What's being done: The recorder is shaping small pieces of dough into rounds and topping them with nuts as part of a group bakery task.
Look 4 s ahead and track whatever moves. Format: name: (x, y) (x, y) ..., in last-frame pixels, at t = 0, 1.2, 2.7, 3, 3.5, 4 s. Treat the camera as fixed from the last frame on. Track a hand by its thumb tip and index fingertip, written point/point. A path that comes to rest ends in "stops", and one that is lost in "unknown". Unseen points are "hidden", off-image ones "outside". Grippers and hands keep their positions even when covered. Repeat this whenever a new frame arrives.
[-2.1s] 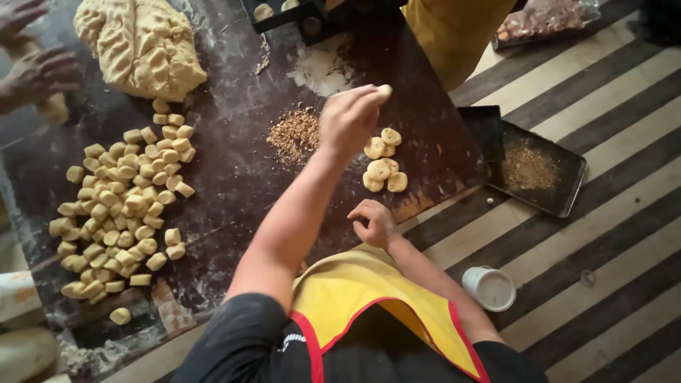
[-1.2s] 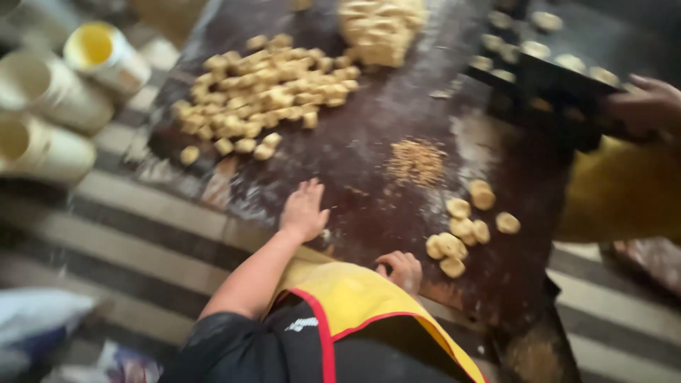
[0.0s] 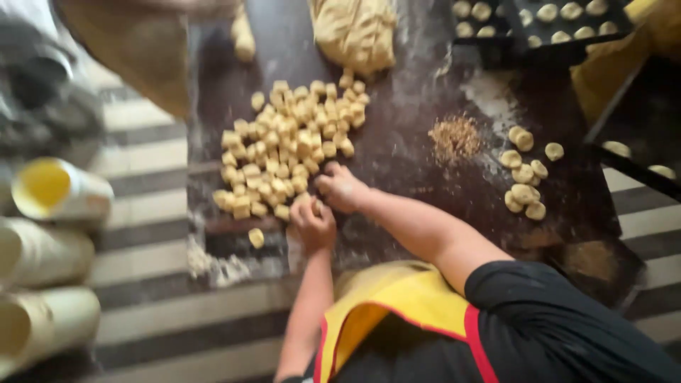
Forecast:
small dough piece: (309, 204) (402, 205) hidden hidden (405, 212) (395, 190)
small dough piece: (322, 181) (471, 213) hidden hidden (450, 218) (547, 207)
left hand: (321, 205)/(311, 198) (399, 208)/(391, 197) (417, 193)/(393, 170) (416, 189)/(389, 166) (402, 214)/(398, 200) (396, 186)/(395, 181)
right hand: (326, 200)/(318, 186) (472, 216)/(473, 206) (437, 193)/(454, 168) (434, 194)/(457, 173) (455, 213)/(458, 209) (548, 192)/(553, 180)

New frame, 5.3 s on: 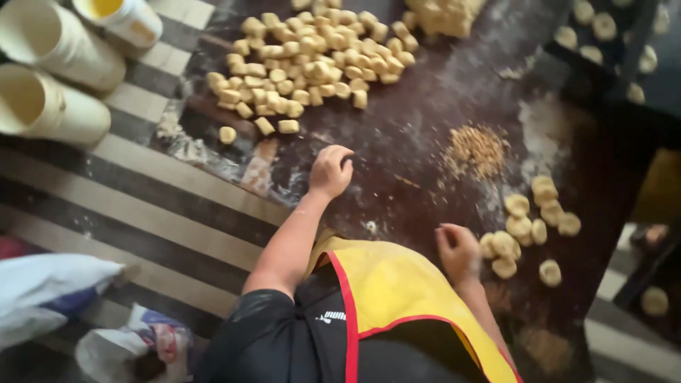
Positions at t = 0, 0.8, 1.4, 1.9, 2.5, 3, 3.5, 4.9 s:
small dough piece: hidden (329, 108) (357, 144) (382, 176) (388, 202) (379, 209) (372, 215) (562, 180)
small dough piece: hidden (367, 140) (422, 222) (446, 204) (425, 213) (422, 222) (419, 231) (507, 286)
left hand: (347, 161)/(347, 152) (332, 113)/(334, 114) (354, 187)/(357, 179) (389, 180)/(391, 167) (395, 205)/(400, 196) (398, 209)/(403, 182) (399, 196)/(400, 178) (593, 201)/(602, 187)
right hand: (439, 231)/(444, 226) (352, 141)/(360, 135) (414, 226)/(427, 213) (443, 202)/(451, 196) (424, 211)/(431, 204) (405, 212)/(427, 195) (423, 207)/(434, 194) (516, 284)/(527, 277)

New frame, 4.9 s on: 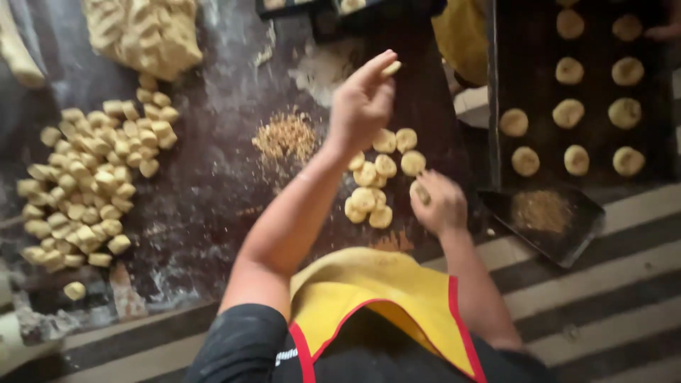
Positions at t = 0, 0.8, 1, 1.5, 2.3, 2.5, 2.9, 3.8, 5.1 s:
small dough piece: (421, 193) (408, 158) stops
small dough piece: hidden hidden hidden hidden (163, 140) (169, 157) (175, 152) (220, 186) hidden
small dough piece: hidden hidden hidden hidden (139, 119) (131, 113) (167, 136) (271, 185) hidden
left hand: (390, 82)/(394, 61) (277, 195)/(238, 187) (277, 200)/(242, 183) (223, 208)/(200, 183) (129, 155)/(110, 150) (136, 174)/(109, 159) (136, 166)/(113, 153) (195, 195)/(190, 186) (210, 169)/(186, 150)
right hand: (415, 190)/(419, 177) (434, 188)/(431, 189) (337, 190)/(340, 187) (250, 196)/(257, 196) (128, 128)/(128, 107) (120, 125)/(124, 105) (149, 144)/(162, 129) (261, 192)/(264, 181) (228, 164)/(234, 139)

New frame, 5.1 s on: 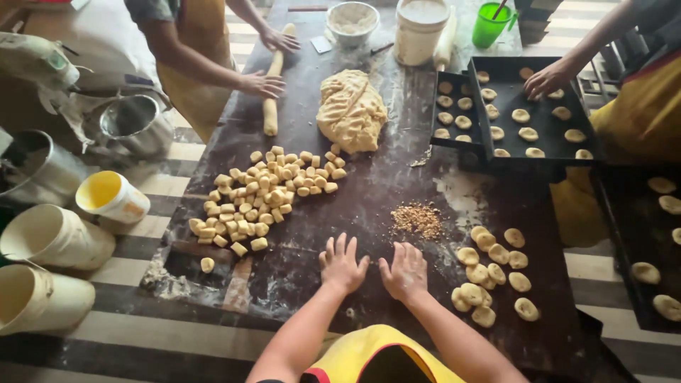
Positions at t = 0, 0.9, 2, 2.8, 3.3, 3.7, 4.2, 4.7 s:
small dough piece: hidden (349, 284) (503, 235) (535, 269) stops
small dough piece: hidden (400, 290) (539, 303) stops
left hand: (369, 260)/(354, 239) (341, 266)/(338, 255) (516, 231)/(518, 224) (396, 274)/(396, 272) (304, 280)/(305, 275) (295, 209)/(294, 208) (290, 209)/(288, 200) (304, 203)/(298, 201)
right hand: (384, 262)/(397, 246) (396, 273)/(400, 262) (530, 342)/(534, 333) (570, 351)/(560, 354) (372, 235)/(367, 234) (320, 232)/(324, 225) (294, 193)/(305, 190) (342, 283)/(343, 278)

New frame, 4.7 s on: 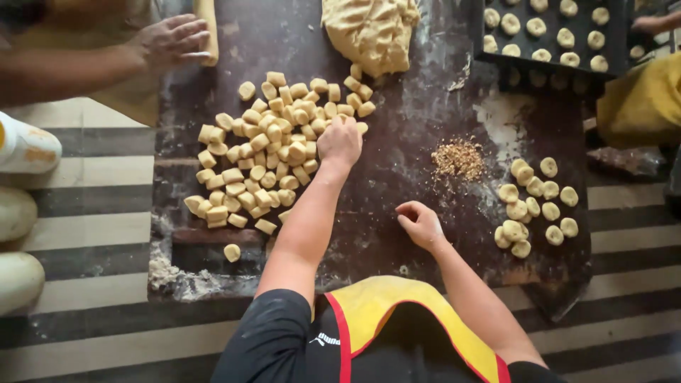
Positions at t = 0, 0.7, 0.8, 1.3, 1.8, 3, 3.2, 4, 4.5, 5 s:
small dough piece: (342, 121) (358, 168) (360, 175) (372, 208) (421, 179) hidden hidden (376, 219) (442, 208) (510, 257)
small dough piece: hidden (372, 114) (388, 122) (434, 228) (479, 207) hidden hidden (442, 221) (528, 244) (644, 286)
left hand: (359, 129)/(351, 126) (379, 222)/(380, 210) (380, 224)/(379, 211) (380, 216)/(380, 202) (439, 185)/(433, 174) (411, 195)/(394, 164) (407, 193)/(393, 163) (389, 218)/(384, 213) (466, 207)/(460, 200) (522, 277)/(535, 272)
right hand: (400, 217)/(399, 211) (365, 120)/(374, 112) (379, 124)/(391, 123) (424, 234)/(424, 221) (465, 202)/(472, 192) (423, 189)/(447, 170) (423, 189)/(450, 173) (440, 221)/(442, 213) (520, 247)/(510, 231) (620, 293)/(632, 285)

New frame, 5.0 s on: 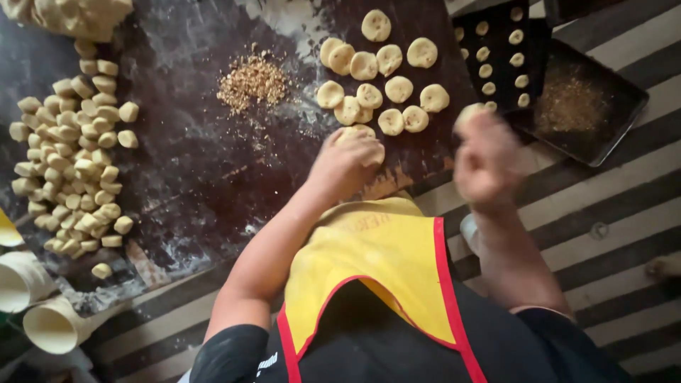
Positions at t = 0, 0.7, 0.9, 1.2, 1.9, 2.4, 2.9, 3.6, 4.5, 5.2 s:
small dough piece: (363, 143) (365, 124) stops
small dough piece: (471, 117) (444, 133) (439, 125) (446, 130) stops
small dough piece: (123, 224) (123, 224) (123, 224) (114, 243) (165, 228) (170, 221) (204, 177) (229, 157) hidden (242, 204)
small dough piece: hidden hidden hidden hidden (106, 157) (252, 172) (265, 131) (260, 102) hidden (306, 171)
left hand: (373, 164)/(381, 151) (264, 204)/(256, 195) (214, 221)/(207, 215) (136, 224)/(109, 230) (188, 223)/(158, 215) (192, 215)/(170, 206) (216, 169)/(206, 159) (244, 151)/(227, 138) (244, 168)/(202, 157) (252, 194)/(241, 194)
right hand: (475, 133)/(467, 119) (433, 142)/(451, 114) (429, 139)/(447, 107) (267, 124)/(262, 116) (109, 169)/(102, 158) (249, 180)/(248, 163) (260, 138)/(259, 117) (258, 106)/(252, 93) (280, 164)/(279, 126) (306, 171)/(309, 162)

